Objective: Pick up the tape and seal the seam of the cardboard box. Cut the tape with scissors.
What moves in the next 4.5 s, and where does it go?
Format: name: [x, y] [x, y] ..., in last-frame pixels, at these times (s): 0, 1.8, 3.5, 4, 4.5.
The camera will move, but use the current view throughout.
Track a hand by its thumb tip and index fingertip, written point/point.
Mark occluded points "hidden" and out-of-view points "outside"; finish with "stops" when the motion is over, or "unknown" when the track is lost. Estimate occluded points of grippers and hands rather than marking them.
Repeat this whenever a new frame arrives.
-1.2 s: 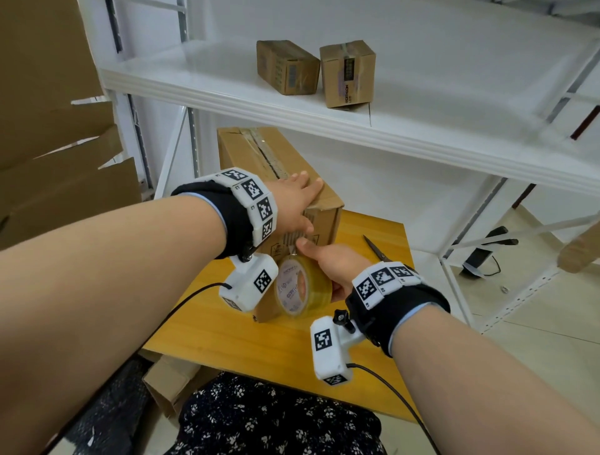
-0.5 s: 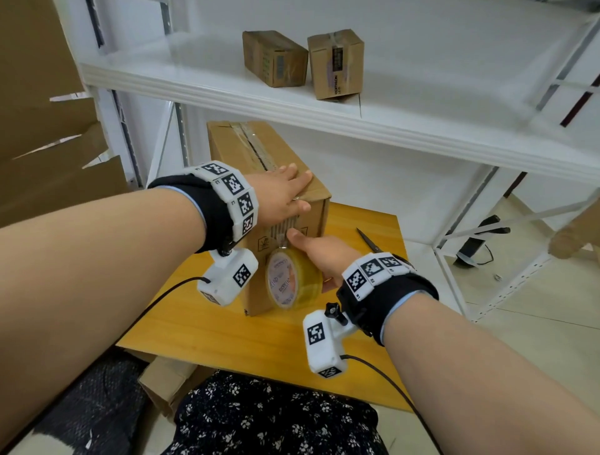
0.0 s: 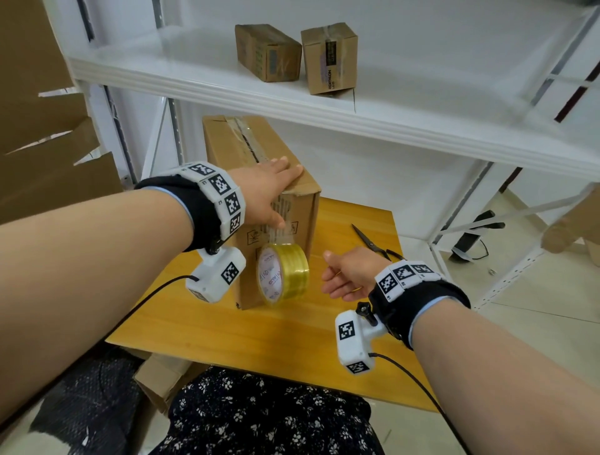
large cardboard box: [262, 202] [253, 186] [282, 191] [304, 196] [295, 206]
black-handled scissors: [375, 247] [391, 259] [346, 160] [355, 162] [349, 165]
left hand: [284, 223]/[301, 159] [374, 248]/[375, 251] unknown
right hand: [324, 251]/[324, 279] [400, 259]/[395, 262] [318, 174]/[326, 191] [334, 192]/[349, 199] [348, 185]/[357, 194]

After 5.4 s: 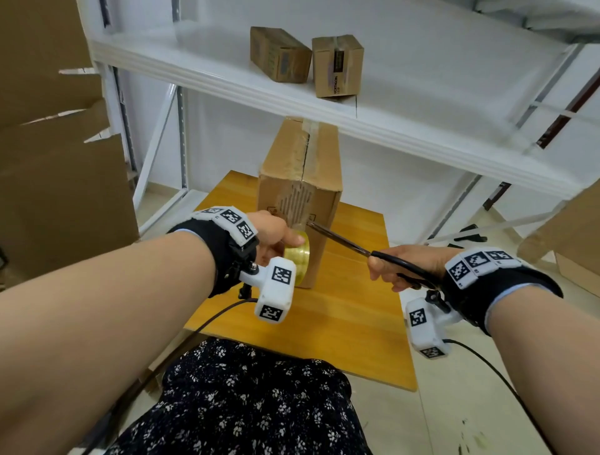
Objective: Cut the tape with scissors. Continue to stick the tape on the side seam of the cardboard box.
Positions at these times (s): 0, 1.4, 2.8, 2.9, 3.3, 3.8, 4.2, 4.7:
large cardboard box: [301, 195] [301, 195] [301, 195] [301, 195] [287, 195] [291, 202] stops
roll of yellowish clear tape: [296, 255] [286, 271] [218, 187] [214, 181] [251, 82] [282, 136] [276, 137] [278, 140]
black-handled scissors: [373, 255] [359, 259] [335, 286] stops
left hand: [303, 249]/[293, 251] [294, 257]/[294, 258] unknown
right hand: [369, 271]/[370, 278] [348, 270]/[367, 273] [317, 157]/[345, 140] [293, 164]/[324, 137] [290, 182]/[314, 158] [291, 214]/[311, 174] [278, 207]/[310, 176] [296, 188]/[310, 180]

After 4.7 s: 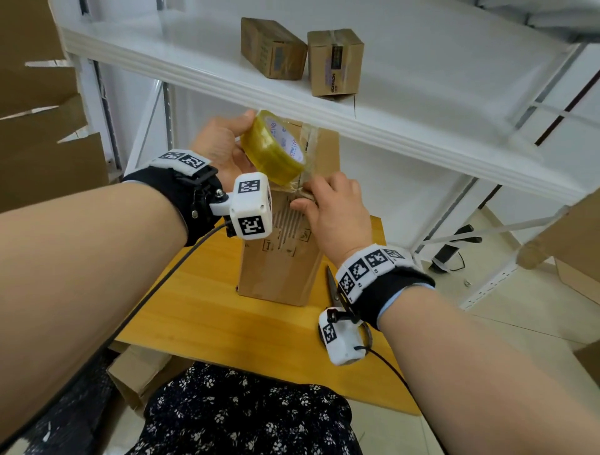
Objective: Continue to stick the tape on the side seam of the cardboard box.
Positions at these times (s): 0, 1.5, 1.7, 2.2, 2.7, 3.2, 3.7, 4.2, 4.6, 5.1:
roll of yellowish clear tape: [274, 147] [268, 113] [271, 127] [343, 176] [351, 182] [326, 121] [337, 120] [338, 128] [336, 131] [335, 116]
black-handled scissors: [336, 302] [336, 302] [336, 302] [339, 311] [363, 317] [372, 325] stops
left hand: [262, 117]/[275, 132] [265, 65]/[276, 82] [282, 86]/[288, 97] [362, 131]/[357, 143] [370, 140]/[366, 149] [346, 82]/[343, 100] [330, 85]/[325, 105] [305, 123]/[299, 113] [296, 120]/[298, 120] [298, 118]/[298, 121]
right hand: [293, 200]/[309, 190] [308, 211]/[314, 178] [319, 205]/[320, 179] [335, 315]/[340, 318] [356, 320]/[362, 326] [374, 181]/[377, 181] [334, 162]/[327, 137] [329, 150]/[331, 118] [336, 160]/[331, 127] [335, 153]/[346, 116]

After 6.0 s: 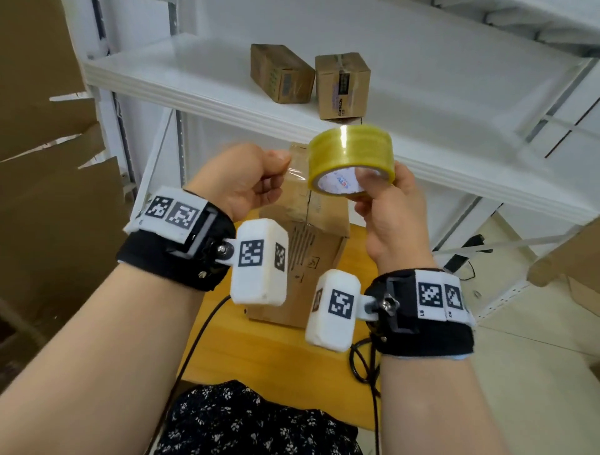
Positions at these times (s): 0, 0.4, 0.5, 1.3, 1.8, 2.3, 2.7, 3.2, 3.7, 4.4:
roll of yellowish clear tape: [351, 160] [360, 190] [375, 201] [399, 214] [418, 228] [418, 236] [406, 234] [397, 244] [393, 251] [397, 249]
left hand: [287, 160]/[290, 157] [270, 184]/[270, 183] [257, 182]/[256, 181] [234, 193]/[233, 191] [254, 203]/[254, 202] [257, 204]/[253, 206] [249, 207]/[247, 209] [252, 219]/[253, 222] [254, 222]/[250, 226] [258, 226]/[252, 231]
right hand: [358, 172]/[367, 158] [367, 191]/[385, 176] [377, 191]/[395, 177] [405, 200]/[425, 180] [426, 218]/[445, 198] [426, 226]/[440, 206] [414, 226]/[430, 205] [402, 235]/[416, 216] [399, 243]/[411, 222] [402, 241]/[415, 221]

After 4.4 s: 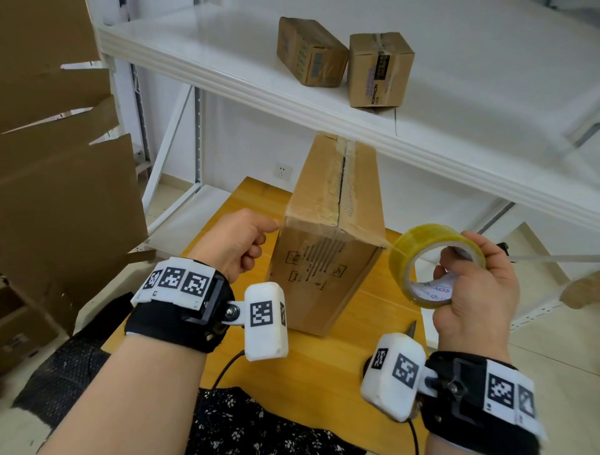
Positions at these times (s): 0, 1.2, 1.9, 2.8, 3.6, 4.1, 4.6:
large cardboard box: [328, 235] [338, 239] [337, 239] [349, 240] [339, 238] [328, 234] [329, 234]
roll of yellowish clear tape: [436, 265] [465, 250] [451, 263] [472, 262] [436, 267] [435, 251] [427, 262]
left hand: [277, 225]/[270, 230] [322, 207]/[342, 210] [320, 212]/[342, 220] [356, 231]/[381, 226] [330, 228]/[356, 229] [310, 218]/[342, 221] [311, 220]/[341, 222]
right hand: [443, 256]/[462, 235] [475, 244]/[508, 217] [460, 254]/[488, 233] [481, 252]/[513, 236] [447, 266]/[472, 240] [443, 242]/[467, 218] [431, 255]/[456, 231]

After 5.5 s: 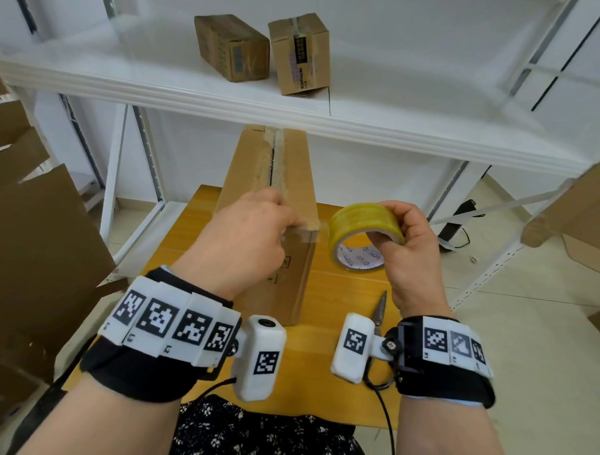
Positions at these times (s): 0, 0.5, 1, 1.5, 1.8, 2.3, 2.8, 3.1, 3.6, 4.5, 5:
large cardboard box: [268, 223] [268, 224] [262, 220] [260, 220] [261, 219] [262, 218] [250, 216] [250, 217] [251, 221] stops
roll of yellowish clear tape: [366, 236] [359, 242] [345, 253] [341, 253] [346, 261] [337, 278] [322, 278] [322, 272] [324, 272] [321, 279] [324, 277]
left hand: [279, 226]/[312, 211] [307, 214]/[321, 219] [320, 216]/[308, 216] [314, 221]/[301, 215] [313, 218]/[301, 215] [330, 230]/[300, 213] [308, 232]/[281, 198] [297, 230]/[280, 200] [309, 237]/[278, 194] [297, 238]/[279, 198] [297, 237]/[281, 197]
right hand: [366, 232]/[377, 208] [345, 247]/[367, 214] [353, 229]/[354, 239] [352, 216]/[343, 229] [345, 221]/[342, 236] [326, 241]/[343, 259] [304, 238]/[319, 256] [327, 224]/[324, 244] [357, 234]/[348, 247] [323, 270]/[315, 240] [324, 289]/[339, 240]

